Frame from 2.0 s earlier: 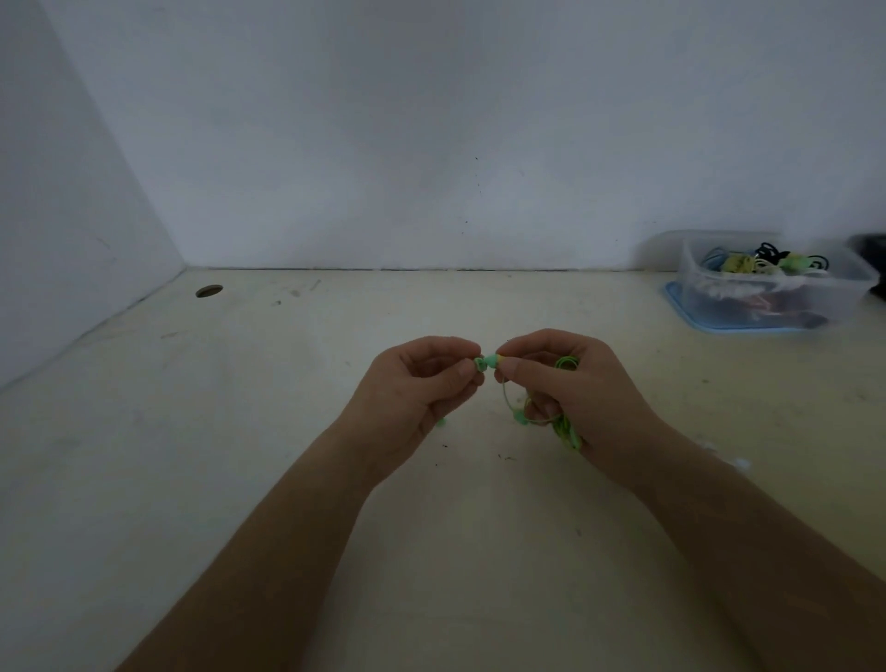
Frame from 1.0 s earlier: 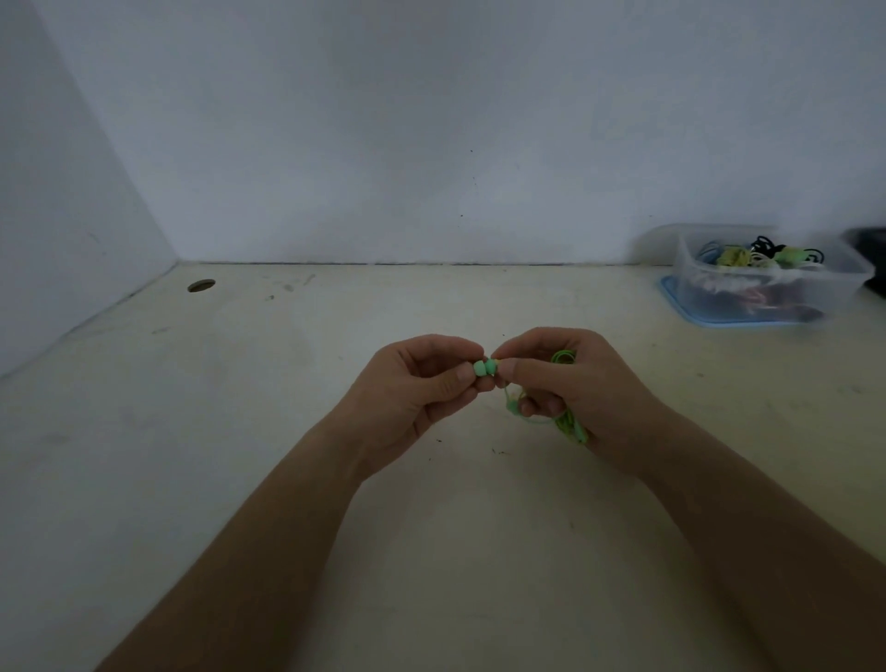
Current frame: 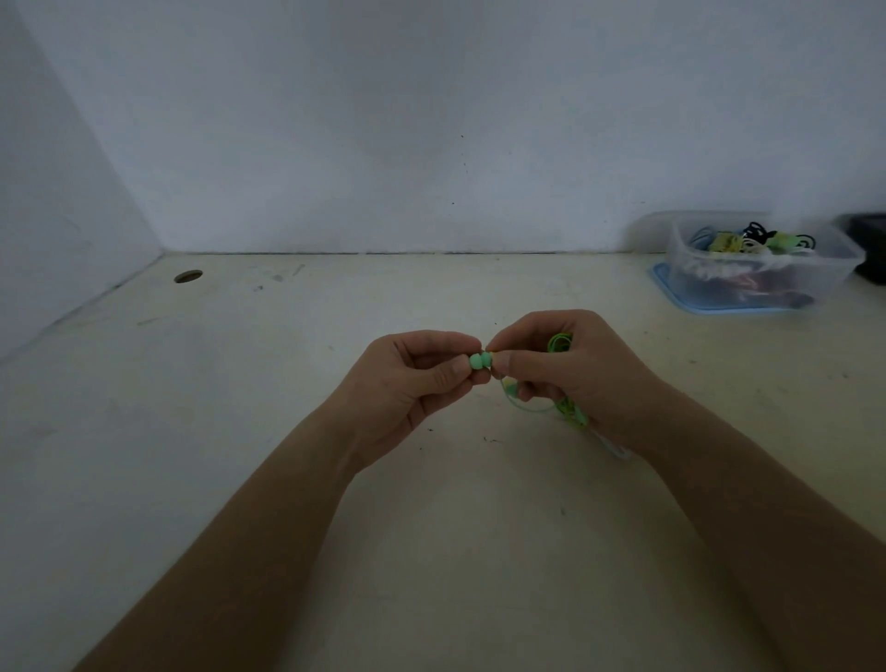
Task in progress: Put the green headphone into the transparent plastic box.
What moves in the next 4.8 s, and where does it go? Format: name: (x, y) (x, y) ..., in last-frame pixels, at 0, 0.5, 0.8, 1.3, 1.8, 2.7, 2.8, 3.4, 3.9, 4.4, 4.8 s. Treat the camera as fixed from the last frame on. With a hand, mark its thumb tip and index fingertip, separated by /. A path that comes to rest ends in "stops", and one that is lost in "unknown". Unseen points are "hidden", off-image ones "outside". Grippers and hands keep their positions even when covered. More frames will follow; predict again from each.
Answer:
green wired earphones: (558, 387) (558, 387) (559, 388) (557, 389) (560, 393) (554, 380) (547, 386) (525, 418) (535, 407) stops
left hand: (466, 368)/(483, 349) (466, 368)/(483, 351) (467, 368)/(483, 350) (469, 366)/(483, 349) (469, 356)/(482, 346) (468, 347)/(475, 350) (464, 341)/(469, 348) (471, 345)/(470, 355) (433, 396)/(433, 390) (444, 360)/(450, 349) (447, 358)/(453, 345)
right hand: (493, 360)/(490, 358) (494, 361)/(487, 356) (494, 361)/(488, 357) (493, 361)/(486, 356) (495, 356)/(485, 352) (516, 326)/(483, 313) (497, 337)/(483, 331) (466, 341)/(464, 366) (481, 349)/(477, 362) (483, 356)/(475, 353) (481, 352)/(470, 350)

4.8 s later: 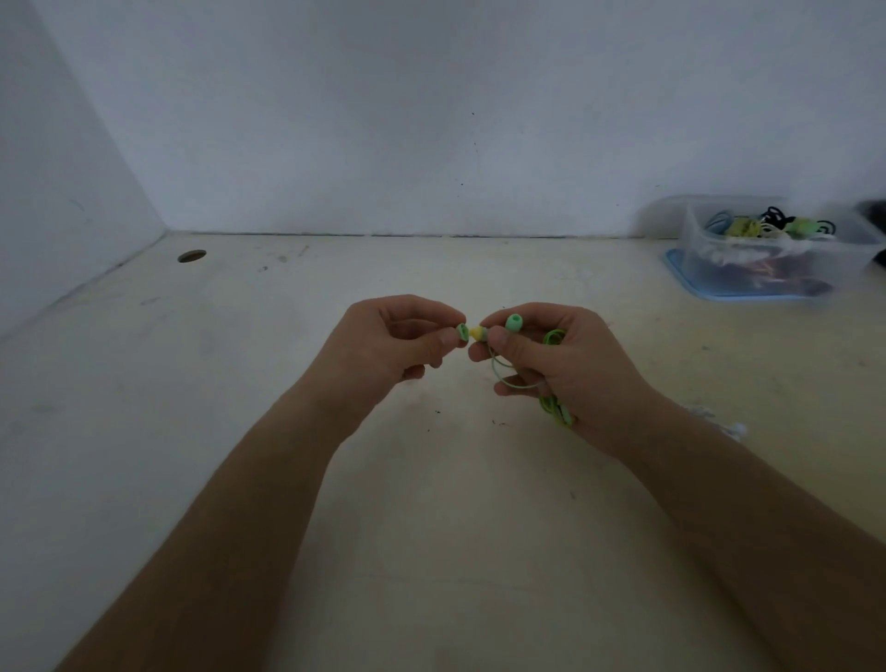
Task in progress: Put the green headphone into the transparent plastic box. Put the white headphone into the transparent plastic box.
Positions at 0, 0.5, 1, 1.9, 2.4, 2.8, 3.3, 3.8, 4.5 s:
green wired earphones: (545, 385) (545, 386) (547, 389) (551, 388) (555, 386) (573, 359) (757, 289) (881, 189) (828, 230)
left hand: (457, 340)/(464, 326) (460, 343)/(470, 326) (461, 357)/(471, 340) (466, 363)/(476, 344) (469, 343)/(479, 331) (517, 324)/(503, 310) (718, 267)/(714, 243) (805, 193)/(796, 175) (749, 204)/(753, 193)
right hand: (492, 334)/(481, 332) (491, 336)/(481, 332) (491, 348)/(478, 346) (491, 354)/(478, 352) (494, 341)/(481, 343) (518, 310)/(509, 322) (727, 209)/(706, 259) outside/(830, 152) (859, 132)/(815, 146)

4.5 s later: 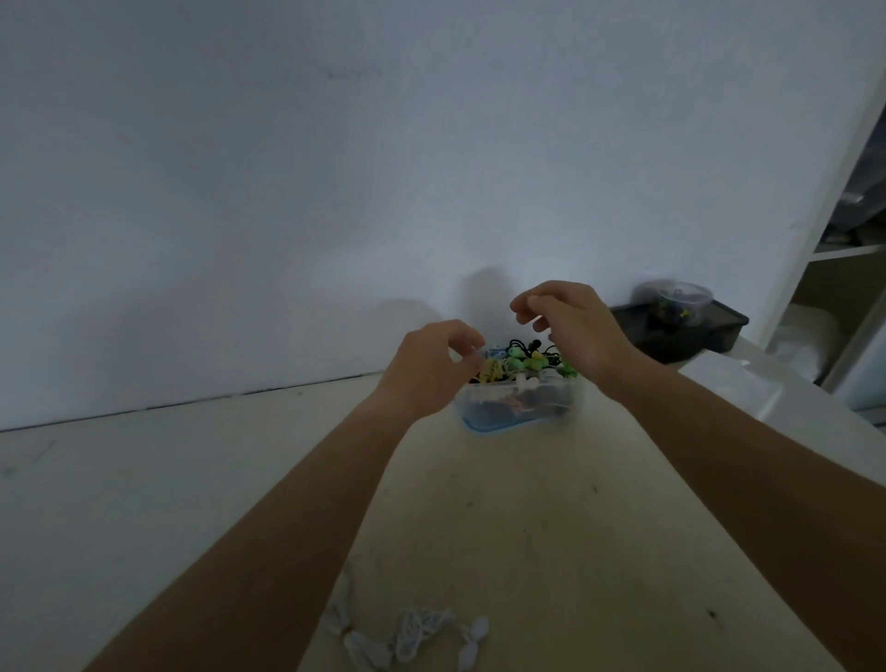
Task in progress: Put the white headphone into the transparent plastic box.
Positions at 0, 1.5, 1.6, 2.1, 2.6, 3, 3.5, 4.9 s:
white bundled earphones: (431, 633) (210, 611) (179, 607) (171, 633) (219, 594) (178, 623) (189, 620) (184, 629)
left hand: (479, 354)/(482, 342) (210, 616)/(267, 590) (192, 633)/(224, 596) (158, 596)/(170, 593) outside outside (142, 618)/(136, 584) (147, 603)/(150, 580)
right hand: (535, 295)/(510, 306) (246, 586)/(258, 561) (221, 584)/(228, 570) (153, 632)/(153, 588) (197, 570)/(200, 561) (163, 596)/(159, 601) (174, 598)/(179, 587) (171, 601)/(180, 587)

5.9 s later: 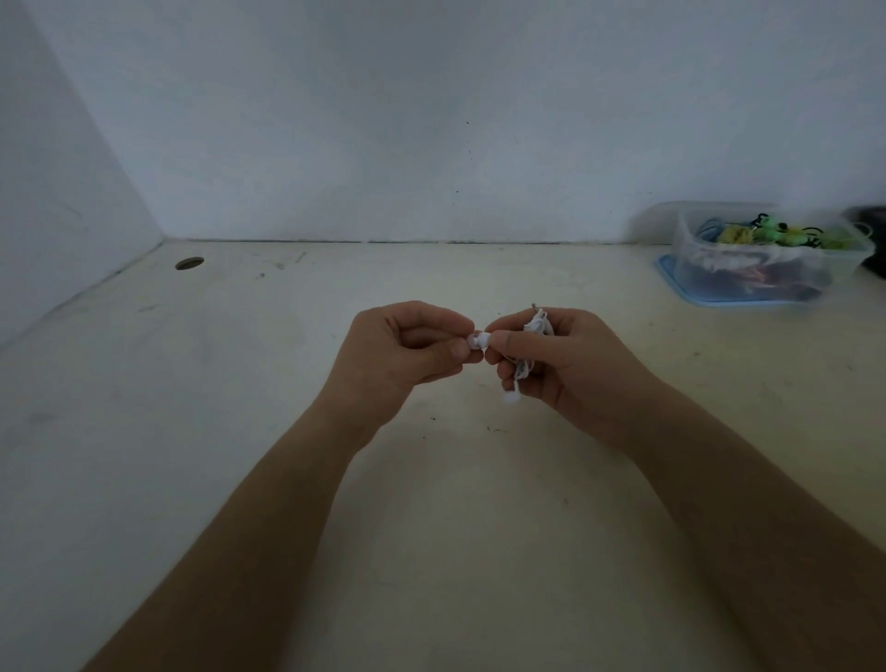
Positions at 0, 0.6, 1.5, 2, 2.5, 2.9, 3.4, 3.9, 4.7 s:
white bundled earphones: (530, 341) (533, 349) (531, 349) (531, 348) (526, 346) (520, 351) (511, 356) (511, 363) (505, 357)
left hand: (465, 348)/(468, 328) (477, 363)/(471, 343) (478, 365)/(471, 344) (471, 343)/(472, 330) (505, 384)/(490, 372) (472, 343)/(479, 337) (428, 320)/(435, 326) (397, 384)/(411, 377) (434, 340)/(449, 333)
right hand: (490, 342)/(483, 343) (492, 362)/(487, 359) (488, 362)/(486, 360) (493, 348)/(483, 347) (509, 315)/(495, 313) (502, 332)/(483, 311) (483, 333)/(472, 332) (480, 345)/(476, 348) (476, 345)/(472, 344)

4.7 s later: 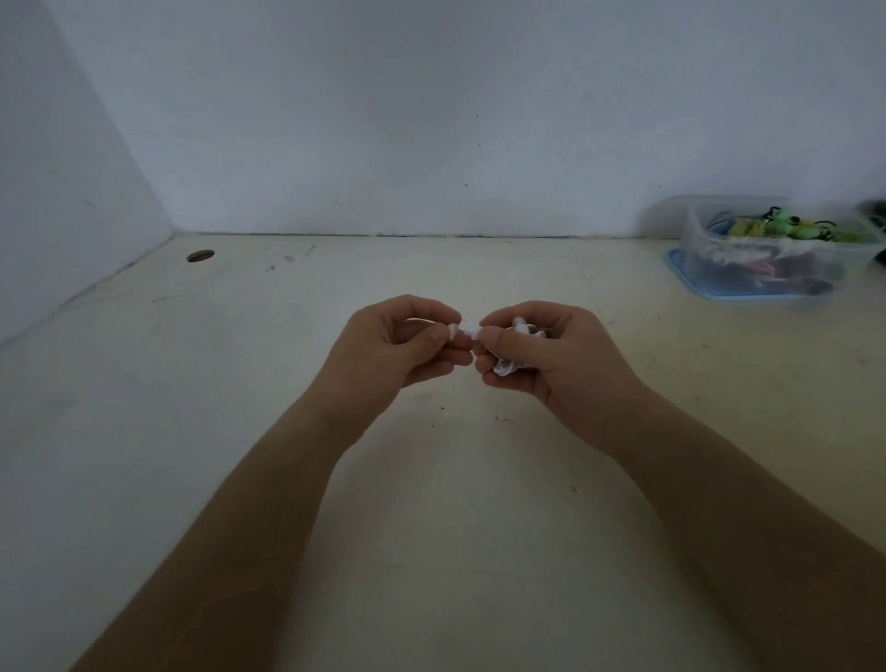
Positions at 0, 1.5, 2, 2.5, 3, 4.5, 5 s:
white bundled earphones: (514, 346) (519, 354) (522, 356) (522, 349) (586, 314) (722, 231) (722, 228)
left hand: (443, 329)/(458, 323) (457, 351)/(465, 332) (464, 357)/(472, 337) (464, 344)/(474, 325) (583, 341)/(569, 277) (706, 215)/(707, 229) (640, 253)/(643, 257)
right hand: (485, 334)/(480, 334) (486, 348)/(479, 344) (485, 353)/(479, 349) (492, 344)/(480, 342) (559, 291)/(542, 291) (739, 207)/(723, 225) (693, 234)/(674, 239)

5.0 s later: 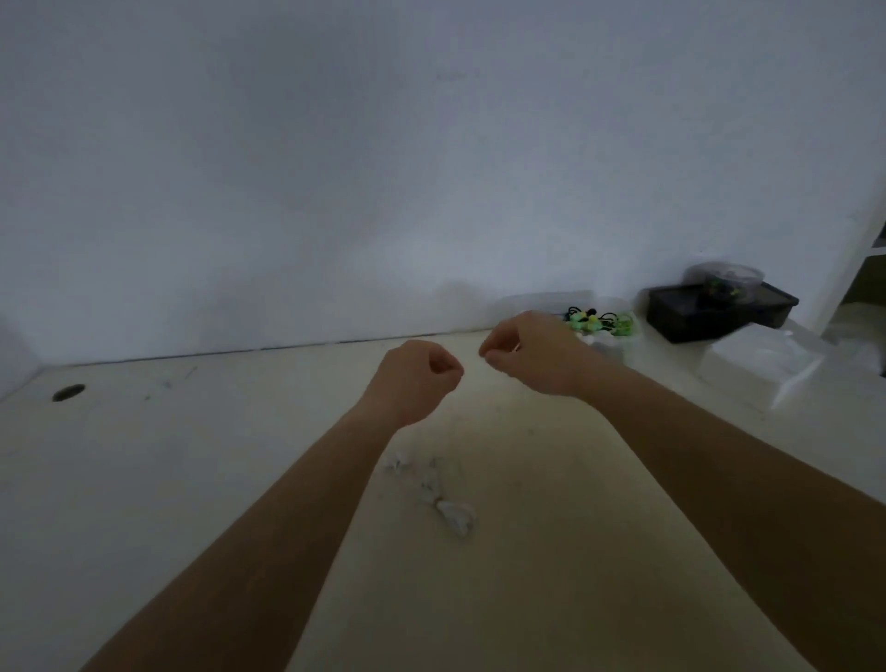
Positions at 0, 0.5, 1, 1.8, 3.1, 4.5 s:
white earphones with brown tie: (443, 506) (443, 506) (441, 513) (419, 509) (394, 516) (398, 516)
left hand: (457, 369)/(463, 369) (295, 490)/(328, 455) (298, 514)/(322, 506) (314, 470)/(316, 446) (336, 465)/(329, 442) (337, 471)/(343, 451)
right hand: (489, 353)/(480, 355) (413, 471)/(412, 429) (392, 464)/(390, 462) (367, 453)/(353, 439) (355, 456)/(358, 447) (360, 466)/(356, 458)

